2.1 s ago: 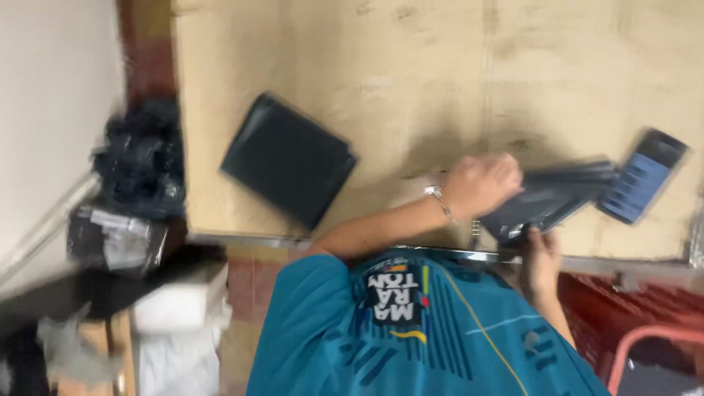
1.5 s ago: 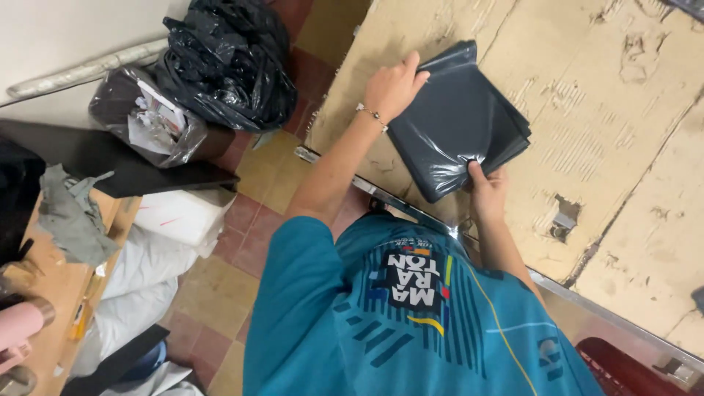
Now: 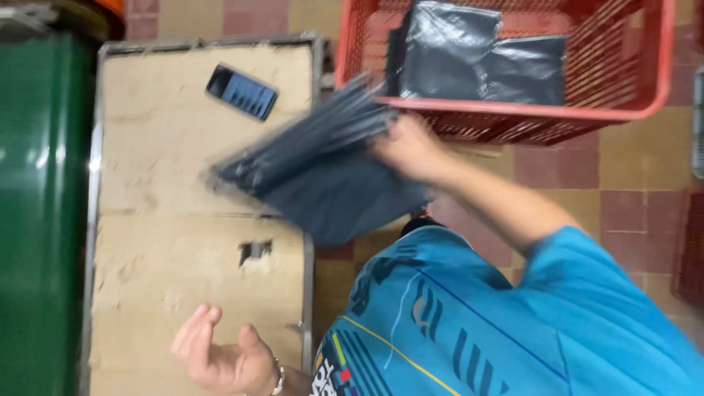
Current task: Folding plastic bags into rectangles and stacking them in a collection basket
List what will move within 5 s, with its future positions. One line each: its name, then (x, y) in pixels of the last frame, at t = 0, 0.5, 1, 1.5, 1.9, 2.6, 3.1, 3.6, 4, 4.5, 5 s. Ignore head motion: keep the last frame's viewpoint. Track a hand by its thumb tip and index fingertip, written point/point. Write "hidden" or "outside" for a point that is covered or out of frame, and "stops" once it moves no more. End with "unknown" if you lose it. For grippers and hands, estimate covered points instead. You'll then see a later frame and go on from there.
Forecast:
black plastic bag: (319, 171) (527, 85) (524, 88) (493, 69) hidden hidden hidden hidden hidden hidden hidden
black plastic bag: hidden hidden hidden hidden hidden outside outside outside (99, 196) stops
left hand: (245, 328)/(208, 328) (343, 156)/(345, 149) (346, 150)/(346, 145) (264, 287)/(262, 281) outside (152, 382)/(156, 376) (83, 359)/(94, 352) (57, 389)/(73, 366) outside outside outside
right hand: (373, 145)/(361, 135) (550, 75)/(551, 72) (537, 89)/(555, 87) (373, 69)/(380, 45) (228, 261)/(213, 233) (178, 264)/(174, 247) (77, 225)/(96, 221) (77, 203)/(88, 201) (178, 260)/(190, 285) (204, 304)/(217, 288) (232, 311)/(211, 310)

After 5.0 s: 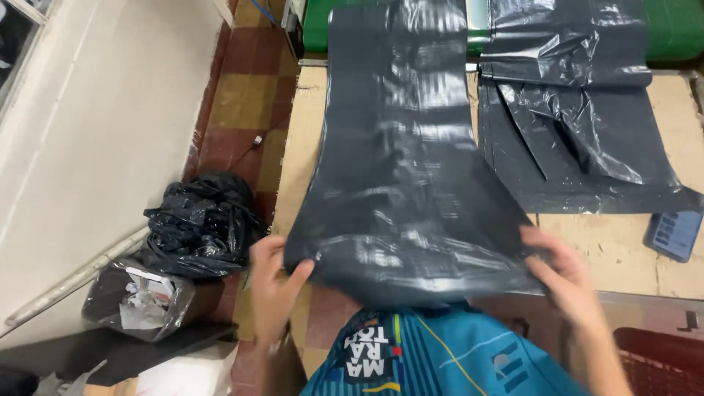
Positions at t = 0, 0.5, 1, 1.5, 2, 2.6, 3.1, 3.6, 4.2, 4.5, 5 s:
black plastic bag: (401, 160) (449, 67) (410, 117) (411, 92) (406, 120) (398, 143) (397, 181) (393, 188) (404, 222) (418, 214) (364, 195)
left hand: (310, 262)/(300, 256) (304, 109)/(319, 106) (337, 161)/(322, 161) (396, 135)/(387, 114) (403, 144)/(396, 121) (351, 118)/(387, 136) (338, 169)/(324, 163) (380, 201)/(362, 167) (381, 229)/(383, 235) (371, 203)/(356, 192) (345, 172)/(319, 153)
right hand: (530, 260)/(526, 235) (536, 127)/(533, 117) (457, 122)/(457, 118) (425, 141)/(432, 143) (431, 93)/(440, 63) (436, 114)/(438, 104) (450, 231)/(448, 218) (402, 180)/(414, 150) (393, 282)/(386, 270) (444, 234)/(434, 245) (588, 174)/(594, 170)

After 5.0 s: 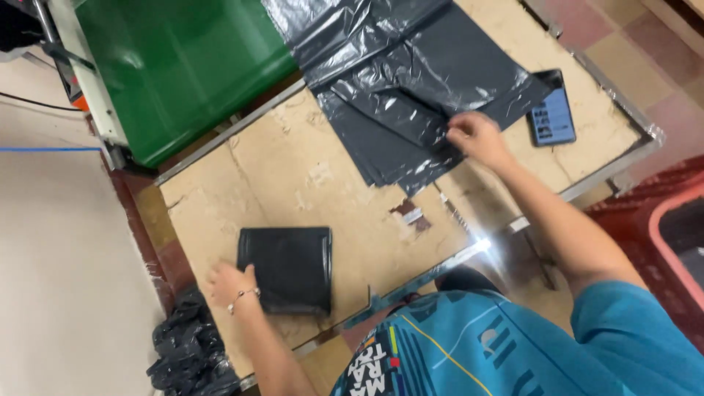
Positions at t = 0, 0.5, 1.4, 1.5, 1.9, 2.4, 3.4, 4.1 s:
black plastic bag: (401, 77) (385, 93) (412, 134) (417, 149) (425, 162) (422, 159) (458, 173) (403, 141)
left hand: (253, 267)/(219, 267) (376, 133)/(359, 149) (368, 216)/(357, 209) (364, 218)/(342, 216) (353, 218)/(345, 211) (376, 258)/(356, 228) (365, 250)/(362, 245) (318, 105)/(303, 108)
right hand: (446, 132)/(450, 124) (473, 64)/(494, 55) (513, 158)/(515, 143) (512, 177)/(517, 163) (507, 184)/(516, 171) (521, 190)/(532, 150) (617, 101)/(592, 68) (427, 45)/(445, 31)

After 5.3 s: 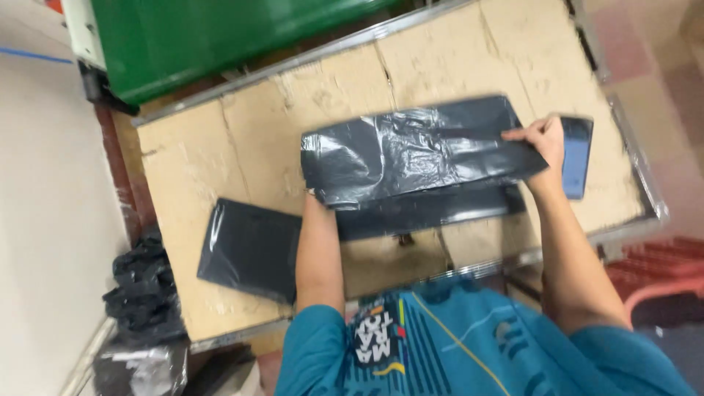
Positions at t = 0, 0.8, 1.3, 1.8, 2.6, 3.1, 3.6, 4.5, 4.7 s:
black plastic bag: (251, 249) (251, 249) (251, 249) (251, 249) (251, 249) (251, 249) (258, 246) (286, 279) (389, 286)
black plastic bag: (420, 163) (416, 179) (425, 187) (465, 205) (477, 195) (469, 215) (239, 252) (276, 286) (398, 297)
left hand: (317, 140)/(337, 135) (337, 215)/(345, 207) (369, 245)/(366, 248) (421, 177)/(427, 207) (455, 155)/(443, 134) (420, 226)/(416, 216) (205, 236)/(190, 238) (268, 267)/(256, 255) (317, 380)/(285, 362)
right hand: (508, 141)/(505, 131) (506, 186)/(503, 178) (440, 234)/(435, 220) (475, 263)/(464, 251) (516, 207)/(559, 181) (486, 205)/(503, 168) (267, 260)/(273, 242) (286, 279)/(289, 241) (447, 300)/(453, 309)

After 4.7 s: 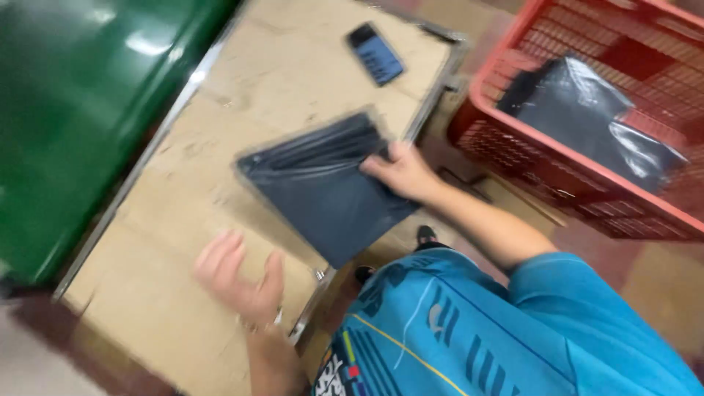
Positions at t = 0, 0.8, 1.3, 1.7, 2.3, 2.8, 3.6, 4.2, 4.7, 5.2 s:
black plastic bag: (328, 185) (588, 125) hidden hidden hidden hidden hidden hidden hidden hidden
black plastic bag: hidden hidden outside outside (75, 243) (172, 272) (192, 300) (174, 311) (150, 377) (119, 308)
black plastic bag: hidden hidden (34, 31) (102, 7) (276, 89) stops
left hand: (282, 251)/(243, 249) (302, 207)/(300, 204) (129, 209)/(143, 204) (74, 201)/(98, 189) (193, 311)/(215, 313) (230, 312)/(226, 312) (271, 343)/(269, 333) (301, 355)/(258, 355) outside outside/(44, 376)
right hand: (355, 154)/(372, 162) (591, 119)/(613, 142) (261, 84)/(255, 90) (179, 20)/(199, 47) (295, 167)/(291, 198) (295, 236)/(291, 215) (289, 219)/(287, 240) (286, 253)/(266, 228) (326, 244)/(302, 240) (213, 185)/(189, 178)

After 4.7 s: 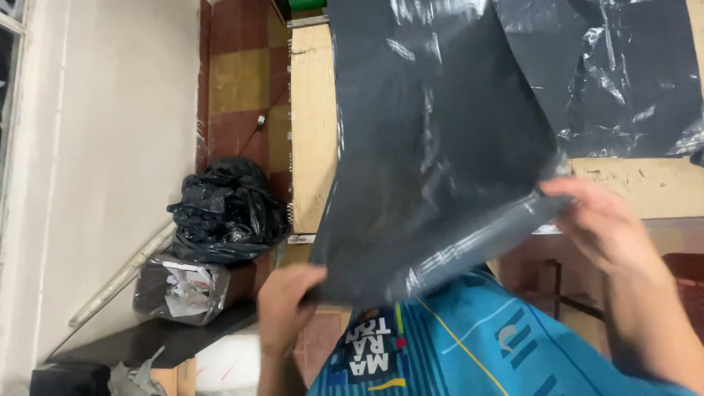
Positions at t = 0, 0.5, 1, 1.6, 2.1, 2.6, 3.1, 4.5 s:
black plastic bag: (429, 154) (412, 83) (419, 69) (421, 72) (420, 73) (416, 67) (416, 87) (433, 133)
left hand: (315, 288)/(325, 274) (252, 76)/(304, 66) (354, 141)/(349, 146) (347, 161)/(342, 162) (396, 151)/(390, 129) (381, 117)/(361, 91) (400, 82)/(409, 87) (378, 214)/(371, 206)
right hand: (565, 217)/(547, 193) (547, 78)/(526, 51) (492, 51)/(494, 39) (506, 152)/(518, 154) (437, 151)/(443, 128) (429, 83)/(422, 70) (453, 33)/(458, 21) (411, 204)/(410, 165)

